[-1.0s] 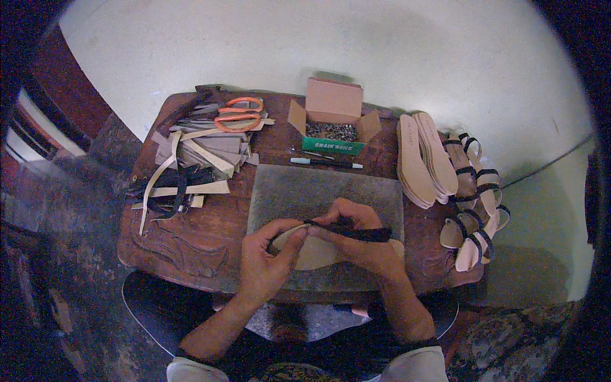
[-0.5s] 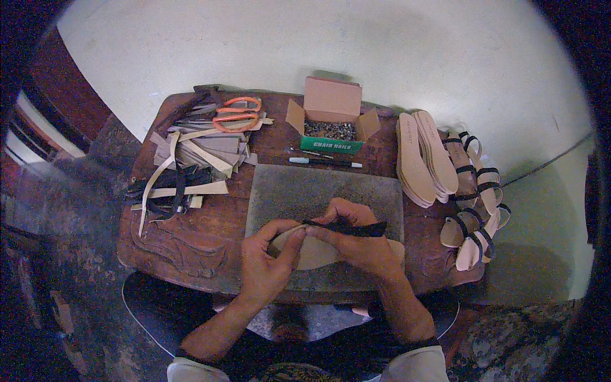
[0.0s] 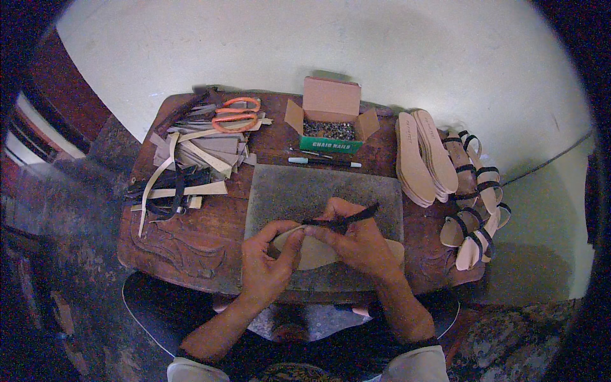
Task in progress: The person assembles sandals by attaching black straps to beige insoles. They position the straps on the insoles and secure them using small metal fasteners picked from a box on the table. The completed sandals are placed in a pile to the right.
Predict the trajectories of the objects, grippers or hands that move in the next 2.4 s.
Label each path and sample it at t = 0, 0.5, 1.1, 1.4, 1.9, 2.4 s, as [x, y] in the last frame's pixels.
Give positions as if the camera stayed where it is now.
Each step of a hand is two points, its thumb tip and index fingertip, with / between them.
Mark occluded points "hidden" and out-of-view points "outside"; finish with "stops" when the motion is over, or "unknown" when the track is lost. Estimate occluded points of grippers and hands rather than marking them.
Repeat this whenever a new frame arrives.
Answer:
black strap: [332, 225] [346, 218] [349, 202] [348, 201] [348, 205] [336, 198]
right hand: [310, 231]/[325, 226] [320, 226]/[328, 219] [325, 223]/[319, 213] [324, 220]/[319, 214] [321, 231]/[318, 214] [324, 220]/[321, 213]

